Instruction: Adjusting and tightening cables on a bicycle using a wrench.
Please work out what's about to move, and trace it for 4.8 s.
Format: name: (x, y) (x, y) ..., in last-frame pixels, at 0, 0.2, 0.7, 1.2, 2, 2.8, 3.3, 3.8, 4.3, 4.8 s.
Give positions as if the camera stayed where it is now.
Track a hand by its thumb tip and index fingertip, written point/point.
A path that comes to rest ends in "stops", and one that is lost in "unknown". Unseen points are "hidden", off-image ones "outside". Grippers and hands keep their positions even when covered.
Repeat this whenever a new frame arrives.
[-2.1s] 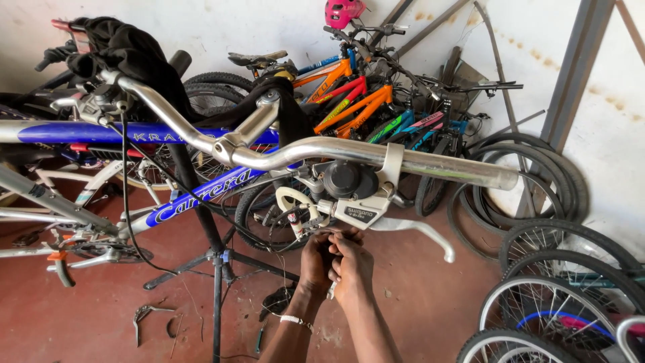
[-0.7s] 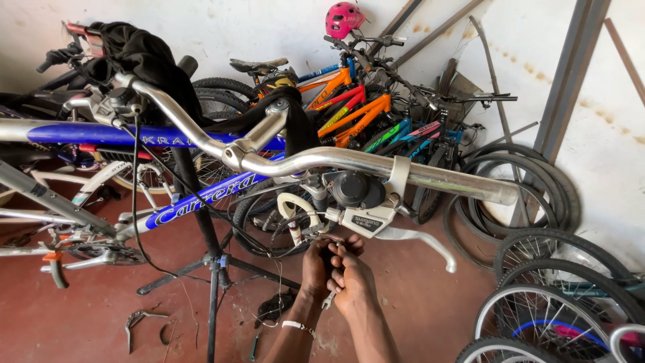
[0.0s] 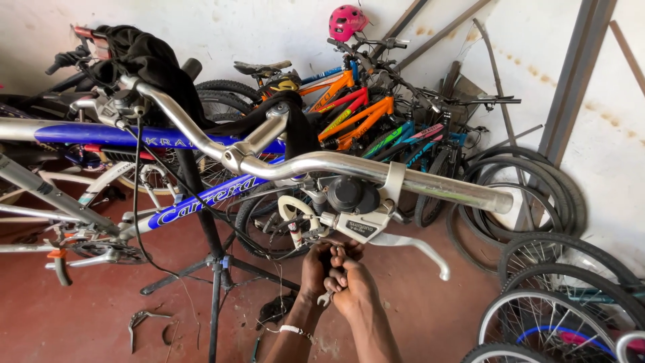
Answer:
small silver wrench: (329, 293) (333, 298) (332, 298) (353, 273) (347, 284) stops
metal Allen key: (332, 242) (333, 243) (336, 248) (336, 250) (330, 249) (255, 264) (254, 284) (247, 243) outside (308, 316)
left hand: (324, 246)/(335, 245) (322, 247)/(334, 248) (327, 251)/(341, 254) (329, 250)/(344, 253) (325, 257)/(329, 242) (266, 260)/(262, 268) (275, 255)/(255, 236) (263, 220)/(268, 218) (253, 347)/outside (320, 288)/(337, 331)
right hand: (338, 255)/(337, 250) (346, 251)/(340, 256) (346, 258)/(342, 257) (349, 265)/(353, 256) (351, 251)/(349, 253) stops

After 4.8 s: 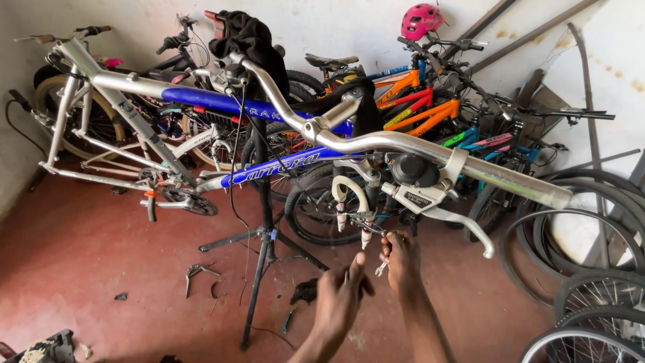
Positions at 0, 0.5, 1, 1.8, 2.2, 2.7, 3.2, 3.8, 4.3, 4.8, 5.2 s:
small silver wrench: (382, 266) (383, 270) (379, 273) (373, 277) (368, 276) (365, 273) (367, 268) (370, 263) (371, 260) (370, 263) (373, 258)
metal Allen key: (346, 277) (356, 238) (339, 223) (342, 222) (340, 223) (340, 222) (338, 222) (338, 220) stops
left hand: (361, 255)/(370, 297) (347, 210)/(353, 232) (349, 211)/(347, 227) (347, 213)/(351, 227) (348, 212)/(346, 222) (347, 211)/(344, 224) (348, 211)/(354, 222) (349, 210)/(354, 221) (345, 212)/(346, 223) stops
right hand: (389, 236)/(388, 235) (388, 238)/(387, 238) (390, 238)/(392, 243) (373, 225)/(367, 232) (373, 224)/(367, 230) (374, 223)/(366, 228) (368, 222)/(377, 232) (386, 225)/(386, 231) (387, 227)/(385, 230) (386, 222)/(378, 229) (392, 222)/(384, 228)

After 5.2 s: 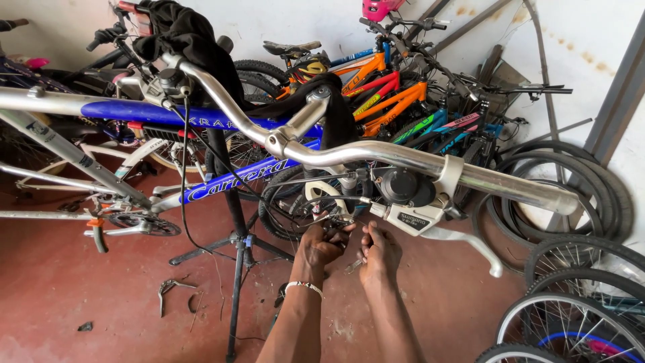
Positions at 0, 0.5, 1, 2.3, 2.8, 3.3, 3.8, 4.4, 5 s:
small silver wrench: (358, 262) (362, 283) hidden (356, 217) (387, 238) (369, 220) (367, 219) (361, 216) (372, 211)
silver bicycle handlebar and fork: (279, 142) (276, 140) (287, 138) (290, 138) (287, 136) (289, 136) (291, 139) (292, 138) (306, 146)
left hand: (326, 212)/(327, 224) (325, 211)/(332, 218) (326, 210)/(323, 222) (329, 210)/(334, 220) (327, 207)/(328, 223) (329, 211)/(334, 220) (330, 212)/(339, 218) (332, 210)/(336, 219) (341, 212)/(339, 220)
right hand: (374, 221)/(366, 229) (375, 239)/(370, 243) (354, 221)/(353, 227) (362, 212)/(353, 220) (382, 230)/(376, 232) (371, 223)/(372, 223) (371, 219)/(372, 222) (362, 216)/(369, 214) (372, 213)/(368, 219)

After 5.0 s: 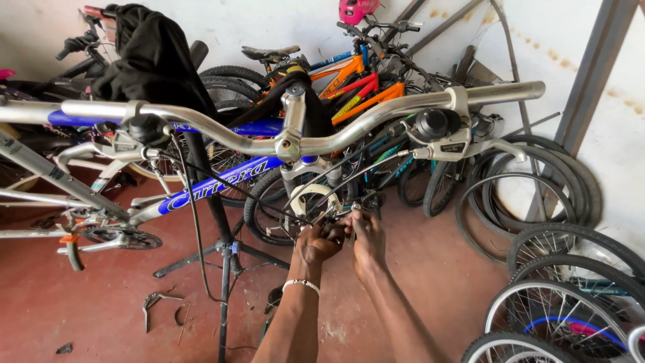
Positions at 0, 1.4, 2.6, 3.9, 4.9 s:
silver bicycle handlebar and fork: (288, 148) (284, 161) (286, 163) (286, 163) (283, 157)
left hand: (326, 212)/(325, 220) (321, 219)/(327, 217) stops

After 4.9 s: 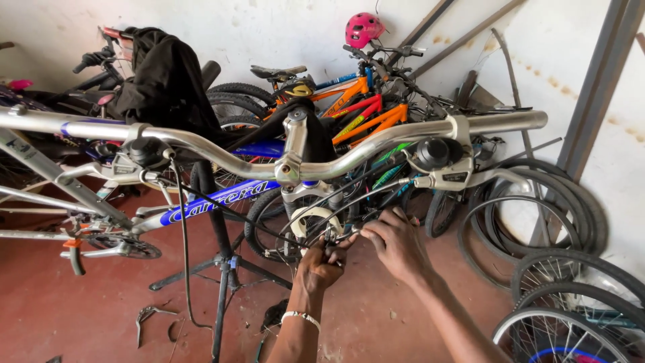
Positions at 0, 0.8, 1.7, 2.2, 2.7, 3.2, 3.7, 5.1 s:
small silver wrench: (355, 231) (355, 230) (353, 234) (373, 236) (361, 251) (358, 265) (330, 295) hidden
metal Allen key: (317, 240) (320, 241) (322, 238) (320, 243) (317, 248) (315, 255) (285, 284) hidden
silver bicycle handlebar and fork: (288, 171) (292, 174) (286, 167) (289, 175) (282, 172) (276, 178) (282, 180) (282, 180)
left hand: (323, 238)/(332, 238) (321, 241)/(333, 240) (317, 242)/(324, 238) (320, 227)/(319, 234) (318, 235)/(319, 236) (327, 250)/(320, 248) (297, 275)/(314, 278) (274, 235)/(272, 244)
right hand: (364, 232)/(365, 233) (365, 228)/(369, 232) (357, 238)/(349, 248) (364, 238)/(365, 254) (349, 246)/(340, 238) (348, 260)/(336, 263) (319, 301)/(315, 274) (284, 229)/(270, 254)

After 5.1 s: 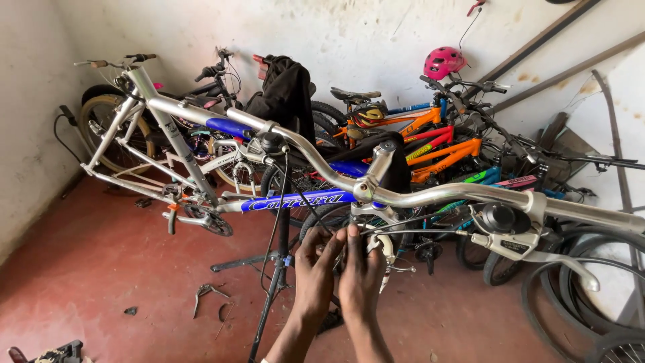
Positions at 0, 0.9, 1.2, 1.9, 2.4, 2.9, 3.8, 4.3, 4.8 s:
small silver wrench: hidden (385, 238) (384, 230) (399, 216) hidden hidden hidden hidden hidden
silver bicycle handlebar and fork: (365, 190) (381, 188) (381, 191) (366, 179) stops
black bicycle cables: (330, 230) (343, 231) (348, 232) (360, 201) (349, 189) (346, 188) (323, 254) (326, 267) (328, 276)
left hand: (342, 234)/(338, 242) (335, 240)/(328, 217) (353, 254)/(326, 224) (333, 211)/(334, 208) (340, 188)/(342, 188) (339, 198)/(343, 171) (332, 237)/(349, 206) (367, 262)/(382, 270) (374, 240)/(384, 235)
right hand: (353, 230)/(334, 250) (362, 235)/(347, 236) (361, 226)/(348, 228) (380, 219)/(367, 231) (334, 225)/(332, 215) (334, 198)/(341, 207) (307, 322)/(322, 334) unknown

